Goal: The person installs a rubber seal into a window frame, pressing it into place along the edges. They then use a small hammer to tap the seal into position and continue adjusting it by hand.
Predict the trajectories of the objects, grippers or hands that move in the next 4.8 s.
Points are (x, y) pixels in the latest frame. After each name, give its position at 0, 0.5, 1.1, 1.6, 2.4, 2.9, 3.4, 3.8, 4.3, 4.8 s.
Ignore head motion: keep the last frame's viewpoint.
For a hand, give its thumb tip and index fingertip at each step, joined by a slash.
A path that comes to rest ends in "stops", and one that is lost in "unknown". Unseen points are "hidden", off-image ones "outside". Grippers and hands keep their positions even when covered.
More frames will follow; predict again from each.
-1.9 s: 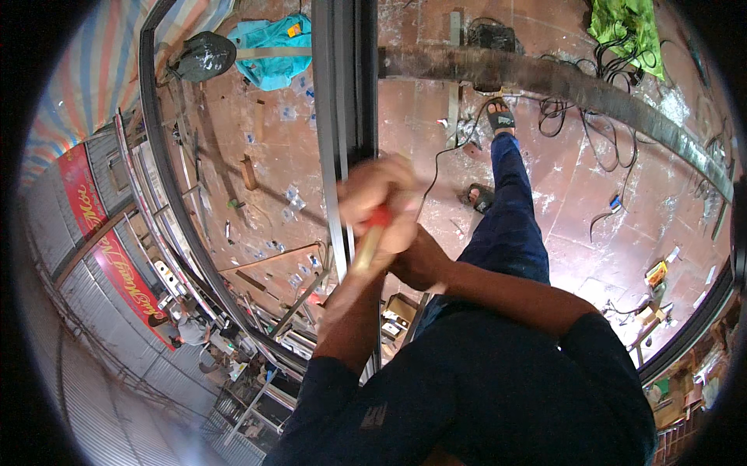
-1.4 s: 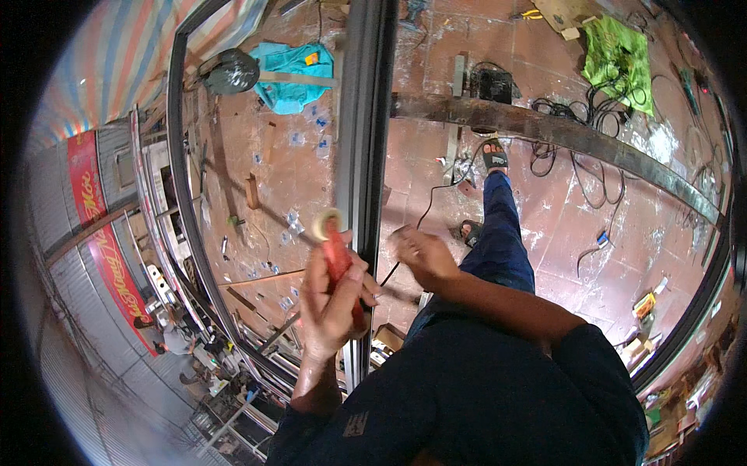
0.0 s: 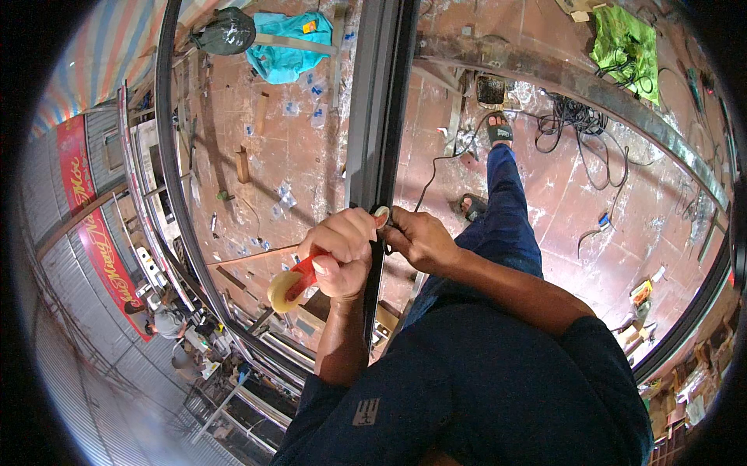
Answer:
red-handled seal roller with cream wheels: (323, 259) (317, 217) (317, 170) (321, 148) (316, 77) (322, 46) (328, 14) outside outside outside
black rubber seal strip: (384, 230) (384, 221) (386, 188) (392, 158) (395, 120) (400, 87) (400, 79) (401, 73) (411, 22) (409, 13)
left hand: (309, 266)/(345, 256) (316, 200)/(343, 215) (324, 134)/(347, 168) (320, 108)/(345, 146) (316, 32)/(346, 78) (330, 10)/(349, 53) outside/(358, 23) outside outside outside
right hand: (381, 232)/(385, 224) (382, 230)/(386, 231) (386, 201)/(399, 200) (390, 158)/(404, 163) (391, 134)/(407, 142) (401, 92)/(412, 103) (396, 95)/(412, 108) (395, 102)/(412, 117) (411, 50)/(427, 43) (411, 45)/(424, 43)

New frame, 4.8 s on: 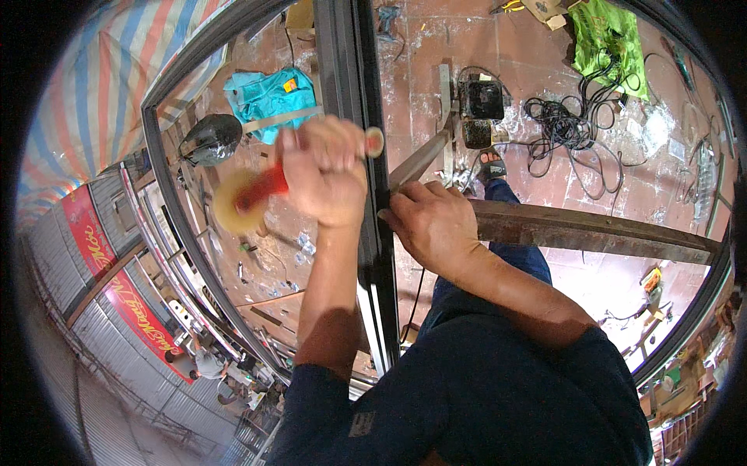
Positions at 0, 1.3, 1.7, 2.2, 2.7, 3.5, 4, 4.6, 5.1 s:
red-handled seal roller with cream wheels: (292, 175) (284, 117) (278, 82) (271, 14) outside (317, 308) (390, 338) (388, 355) (410, 362)
black rubber seal strip: (382, 204) (380, 200) (381, 200) (381, 202) (383, 206) (378, 234) (387, 218) (401, 237) (405, 308)
left hand: (279, 137)/(319, 168) (267, 68)/(315, 106) (251, 37)/(299, 75) outside/(295, 5) outside (326, 287)/(338, 299) (394, 333)/(392, 335) (394, 354)/(394, 355) (421, 361)/(421, 355)
right hand: (390, 218)/(402, 207) (385, 222)/(397, 213) (386, 223)/(398, 213) (386, 223)/(397, 214) (387, 226)/(398, 216) (399, 36)/(389, 11) outside (416, 91)/(400, 60) (423, 263)/(403, 238)

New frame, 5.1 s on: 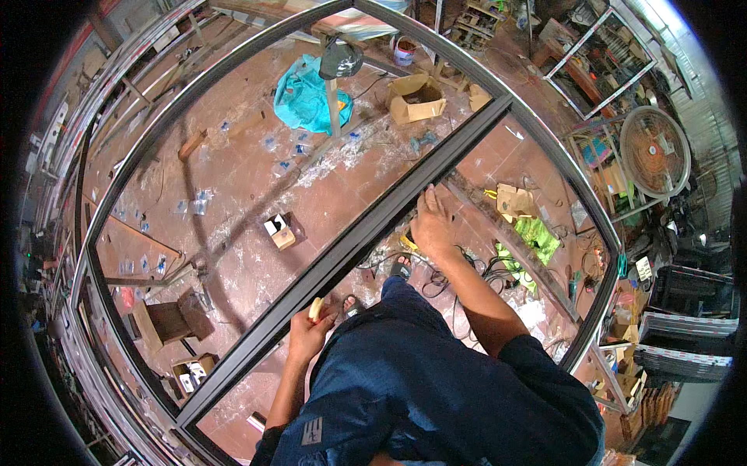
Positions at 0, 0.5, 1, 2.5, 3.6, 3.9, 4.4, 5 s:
red-handled seal roller with cream wheels: (314, 313) (359, 275) (327, 368) (259, 354) (260, 342) (256, 352) (272, 355) (264, 345)
black rubber seal strip: (379, 239) (392, 232) (357, 281) (351, 342) (318, 299) (314, 306) (318, 314) (317, 298)
left hand: (333, 315)/(332, 311) (370, 280)/(367, 272) (336, 367)/(331, 365) (261, 332)/(270, 336) (269, 345)/(263, 345) (273, 353)/(272, 356) (288, 362)/(279, 358) (275, 350)/(265, 350)
right hand: (415, 219)/(424, 193) (428, 203)/(424, 202) (433, 181)/(430, 189) (437, 331)/(439, 331) (358, 285)/(355, 287) (355, 262)/(356, 270) (343, 272)/(347, 276) (350, 262)/(352, 270)

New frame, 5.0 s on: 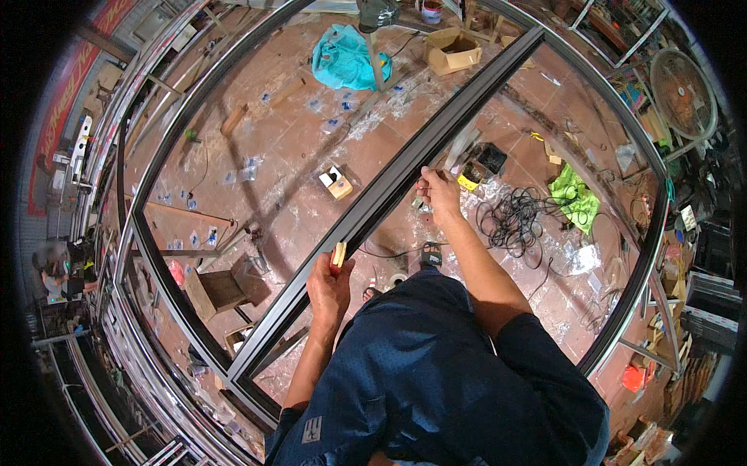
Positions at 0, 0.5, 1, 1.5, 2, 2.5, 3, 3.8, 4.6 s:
red-handled seal roller with cream wheels: (336, 260) (343, 264) (346, 260) (350, 261) (348, 271) (347, 273) (349, 272) (336, 289) (339, 286)
black rubber seal strip: (391, 207) (375, 233) (379, 236) (372, 235) (372, 234) (370, 235) (369, 239) (359, 257) (359, 250)
left hand: (348, 264)/(337, 265) (353, 264)/(349, 262) (366, 263)/(362, 264) (354, 258)/(348, 254) (356, 261)/(350, 255) (354, 265)/(350, 255) (353, 266)/(351, 255) (343, 283)/(335, 276) (344, 276)/(340, 268)
right hand: (422, 169)/(425, 178) (391, 205)/(393, 215) (389, 206)/(392, 218) (385, 210)/(387, 222) (380, 218)/(381, 228) (380, 221)/(379, 231) (375, 235)/(372, 237) (368, 235)/(367, 243) (367, 236)/(366, 245)

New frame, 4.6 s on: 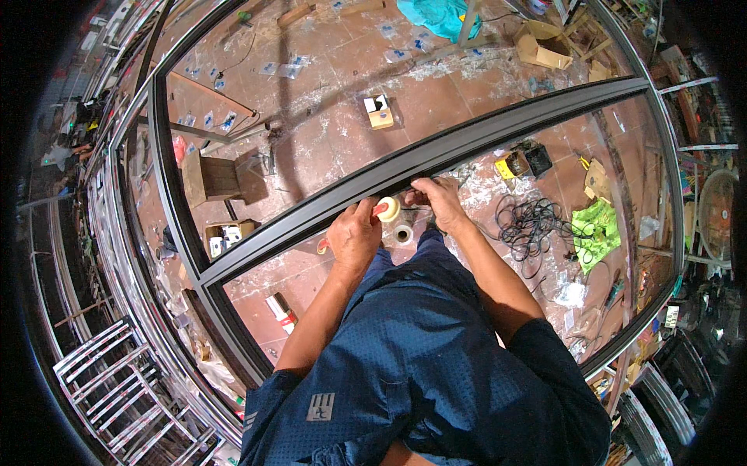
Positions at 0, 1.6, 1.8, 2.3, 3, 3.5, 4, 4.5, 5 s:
red-handled seal roller with cream wheels: (363, 221) (325, 249) (327, 242) (329, 238) (330, 240) (326, 239) stops
black rubber seal strip: (400, 192) (367, 215) (366, 212) (360, 210) (357, 212) (356, 212) (351, 217) (358, 215) (371, 204)
left hand: (372, 212)/(372, 203) (335, 235)/(334, 230) (334, 236)/(334, 226) (338, 232)/(335, 228) (341, 233)/(340, 225) (336, 231)/(334, 225) (332, 235)/(332, 228) (330, 234)/(330, 227) (326, 234)/(328, 226)
right hand: (414, 181)/(408, 190) (388, 201)/(384, 207) (384, 199)/(381, 205) (372, 204)/(370, 208) (363, 220)/(362, 212) (370, 203)/(370, 209) (363, 211)/(365, 217) (377, 201)/(376, 209) (407, 185)/(405, 191)

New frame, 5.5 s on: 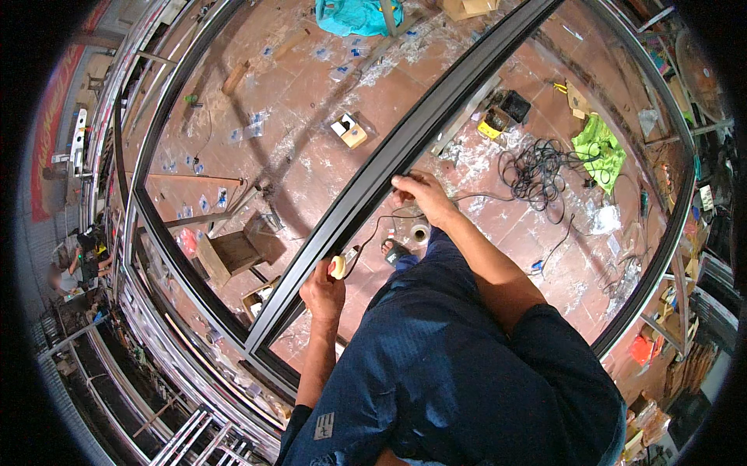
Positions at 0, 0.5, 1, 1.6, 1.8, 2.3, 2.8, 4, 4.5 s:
red-handled seal roller with cream wheels: (331, 274) (329, 273) (325, 276) (321, 279) (321, 278) (320, 279) (314, 283) (314, 285) (319, 280)
black rubber seal strip: (368, 218) (370, 210) (373, 206) (375, 200) (375, 197) (380, 192) (381, 185) (391, 175) (359, 221)
left hand: (332, 264)/(331, 263) (331, 265)/(328, 261) (329, 267)/(325, 264) (329, 269)/(322, 268) (329, 268)/(322, 269) (329, 266)/(322, 271) (320, 274)/(315, 271) (321, 274)/(316, 277) (331, 269)/(325, 270)
right hand: (395, 178)/(394, 189) (406, 162)/(404, 171) (414, 152)/(414, 164) (428, 136)/(420, 146) (426, 136)/(420, 148) (436, 124)/(432, 137) (448, 112)/(439, 128) (465, 90)/(452, 107) (394, 178)/(386, 193)

